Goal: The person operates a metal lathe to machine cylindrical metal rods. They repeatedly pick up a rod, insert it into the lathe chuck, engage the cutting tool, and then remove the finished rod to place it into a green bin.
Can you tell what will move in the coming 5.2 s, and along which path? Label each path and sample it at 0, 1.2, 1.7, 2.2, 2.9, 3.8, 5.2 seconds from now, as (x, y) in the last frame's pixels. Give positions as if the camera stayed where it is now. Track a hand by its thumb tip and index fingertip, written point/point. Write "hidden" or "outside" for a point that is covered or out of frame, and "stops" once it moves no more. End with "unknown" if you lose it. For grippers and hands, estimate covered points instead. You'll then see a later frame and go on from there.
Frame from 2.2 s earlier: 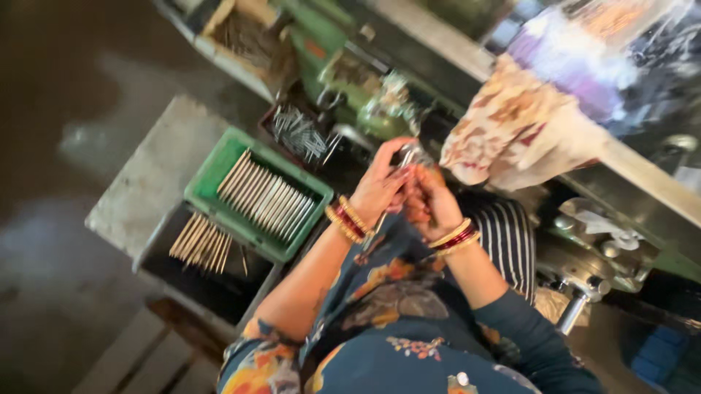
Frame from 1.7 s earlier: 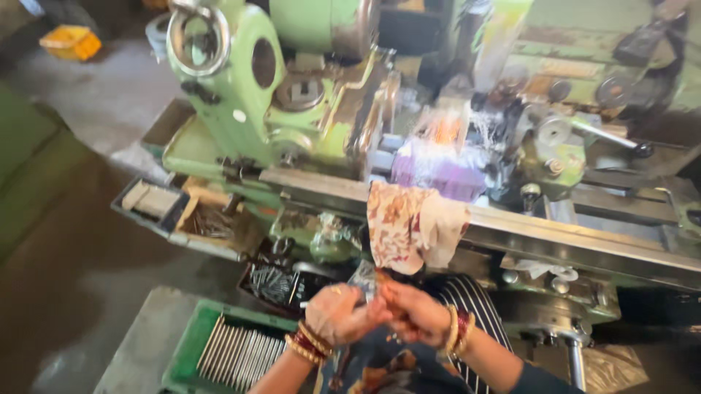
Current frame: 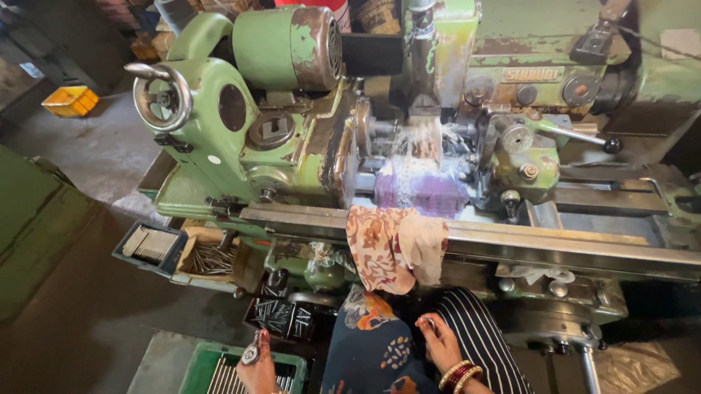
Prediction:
metal drive dog clamp: (251, 353) (421, 135) (429, 124) (424, 128) stops
left hand: (265, 330)/(266, 340) (435, 124)/(437, 129) (434, 112)/(432, 126) (433, 116)/(439, 125) (430, 122)/(432, 127) (429, 122)/(432, 128) (433, 117)/(436, 128)
right hand: (422, 322)/(418, 326) (619, 161)/(615, 153) unknown

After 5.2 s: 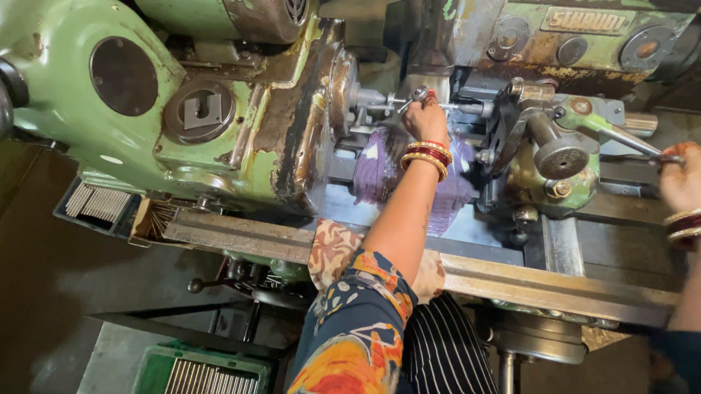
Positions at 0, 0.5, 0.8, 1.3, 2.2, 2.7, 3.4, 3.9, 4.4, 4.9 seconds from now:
tailstock lever with black knob: (619, 135) (620, 134) (623, 130) (622, 131) (641, 140) stops
steel rod: (438, 128) (435, 141) (423, 120) (423, 116) (428, 105) (425, 101) hidden hidden hidden hidden
steel rod: (432, 105) (432, 121) (422, 134) (425, 132) (429, 126) (440, 133) (256, 379) (241, 385) (276, 359) (181, 371)
metal drive dog clamp: (419, 95) (401, 103) (391, 106) (393, 103) (391, 102) (390, 98) hidden hidden hidden hidden
metal drive dog clamp: (391, 102) hidden hidden hidden hidden hidden (287, 350) (261, 391) (256, 344) (288, 318)
left hand: (430, 82)/(433, 96) (412, 85)/(418, 96) (401, 88)/(411, 106) (403, 86)/(414, 98) (414, 86)/(411, 90) (445, 144)/(426, 114) (286, 357)/(271, 344) (281, 376)/(273, 366) (284, 344)/(267, 339) (191, 355)/(193, 351)
right hand: (670, 153)/(660, 152) (668, 167)/(664, 165) (683, 162)/(676, 161) (685, 161)/(678, 157) (683, 237)/(690, 218) (600, 312)/(617, 306) (307, 321)/(308, 329) (293, 360)/(300, 371) (299, 308)/(304, 306) (329, 301)/(334, 307)

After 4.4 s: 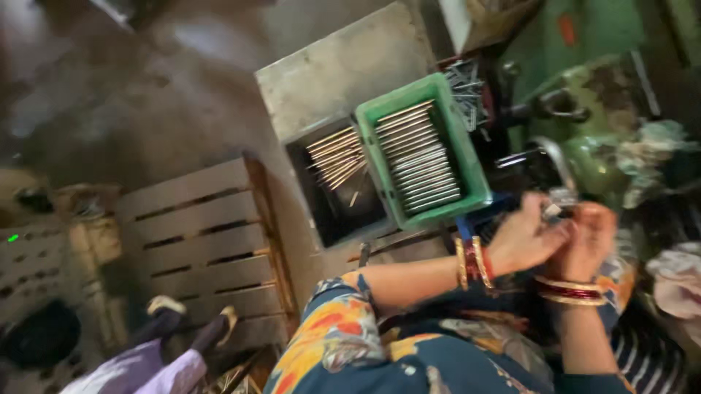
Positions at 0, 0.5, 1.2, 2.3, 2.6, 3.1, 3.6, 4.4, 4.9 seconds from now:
steel rod: (531, 221) (411, 118) hidden hidden hidden hidden hidden hidden hidden
steel rod: hidden hidden (349, 187) (569, 233) (563, 254) (634, 266) (615, 259) (498, 157) (535, 189)
metal drive dog clamp: (560, 204) (622, 232) (623, 228) (618, 212) (628, 225) (643, 268) (580, 217) (502, 155) (543, 190)
small metal tightening key: hidden (607, 250) (607, 250) hidden hidden hidden hidden (596, 311) (600, 320)
left hand: (563, 227)/(542, 201) (429, 117)/(431, 116) (355, 184)/(355, 186) (612, 228)/(629, 207) (621, 232)/(626, 218) (651, 318)/(676, 316) (622, 353)/(614, 333) (533, 159)/(506, 162) (579, 199)/(561, 201)
right hand: (593, 215)/(588, 216) (625, 245)/(608, 249) (630, 242)/(610, 249) (616, 226)/(594, 231) (651, 250)/(647, 248) (634, 277)/(604, 277) (567, 281)/(545, 291) (598, 303)/(583, 299) (600, 315)/(589, 309)

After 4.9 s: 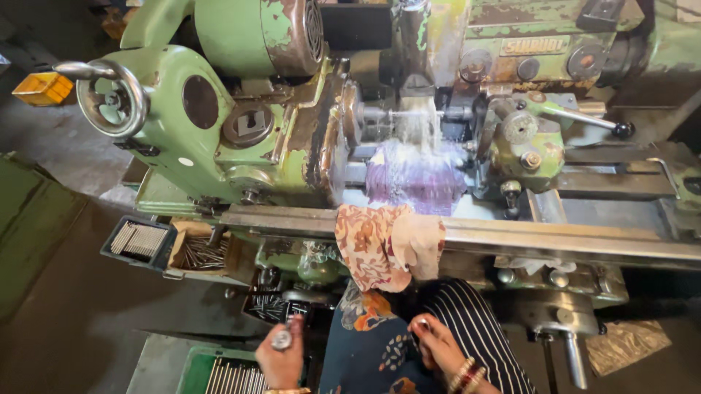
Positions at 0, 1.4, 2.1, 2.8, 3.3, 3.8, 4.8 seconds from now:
tailstock lever with black knob: (580, 118) (585, 121) (585, 120) (586, 120) (585, 121) (584, 121) (575, 131)
steel rod: (416, 115) (435, 120) (432, 119) (432, 118) (431, 118) (430, 118) (427, 131)
steel rod: (278, 345) (433, 131) (438, 134) (438, 133) (438, 134) (439, 132) (425, 116)
metal drive dog clamp: (283, 339) (417, 113) (412, 111) (411, 111) (411, 111) (411, 110) (397, 109)
left hand: (301, 317)/(300, 327) (425, 108)/(426, 121) (420, 107)/(423, 119) (419, 107)/(422, 116) (420, 106)/(424, 116) (419, 106)/(423, 115) (400, 97)/(408, 101)
right hand: (417, 325)/(414, 329) (628, 130)/(619, 132) (630, 128)/(618, 134) (633, 143)/(625, 139) (633, 140)/(625, 138) (632, 143)/(625, 141) (619, 159)/(627, 157)

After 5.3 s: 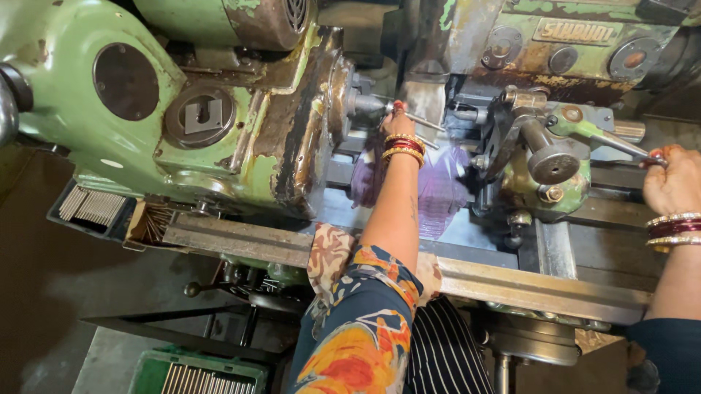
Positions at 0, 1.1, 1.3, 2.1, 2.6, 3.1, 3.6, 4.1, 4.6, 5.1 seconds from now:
steel rod: (419, 139) (454, 143) (421, 178) (241, 369) (229, 387) (250, 377) outside hidden hidden hidden
steel rod: (418, 119) (435, 127) stops
metal drive dog clamp: hidden hidden hidden (285, 328) (288, 342) (271, 342) (312, 304) (321, 295) (313, 305) (312, 300)
small metal tightening key: hidden hidden hidden hidden hidden hidden (328, 328) (356, 335) (339, 336) (345, 343)
left hand: (395, 88)/(408, 96) (460, 129)/(452, 127) (442, 146)/(430, 125) (265, 362)/(246, 347) (269, 370)/(255, 349) (264, 364)/(249, 355) (200, 390)/(203, 378) outside outside outside
right hand: (662, 164)/(654, 168) (652, 290)/(646, 282) (608, 298)/(610, 294) (283, 332)/(286, 340) (280, 342)/(282, 351) (277, 335)/(280, 338) (321, 312)/(326, 313) (335, 304)/(342, 306) (322, 312)/(330, 313) (319, 309)/(326, 314)

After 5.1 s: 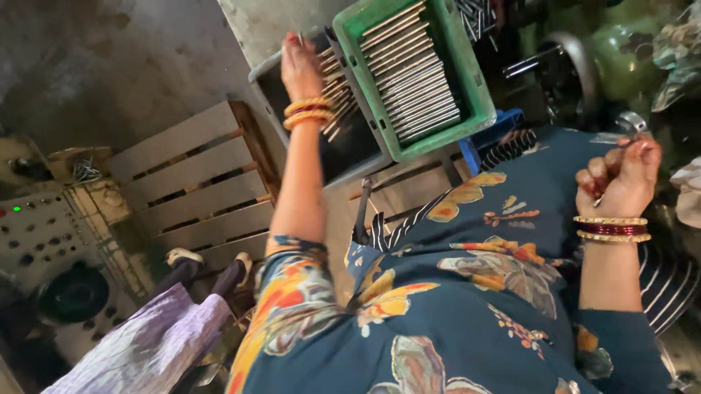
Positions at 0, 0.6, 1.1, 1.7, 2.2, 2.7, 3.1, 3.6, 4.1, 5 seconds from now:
steel rod: (303, 46) (602, 145) (666, 210) (620, 194) (577, 145) outside outside outside outside outside
metal drive dog clamp: (632, 123) (638, 139) outside (575, 241) (583, 155) outside outside outside outside outside
small metal tightening key: (606, 192) hidden hidden hidden (642, 293) (665, 306) hidden hidden hidden hidden
left hand: (328, 36)/(332, 35) (615, 157)/(640, 125) (675, 254)/outside (633, 284)/(611, 264) (621, 157)/(579, 150) outside outside outside outside outside
right hand: (643, 142)/(629, 150) (638, 160)/(616, 165) outside/(675, 230) (593, 226)/(562, 232) (637, 287)/(624, 281) (653, 301)/(658, 298) outside outside outside outside

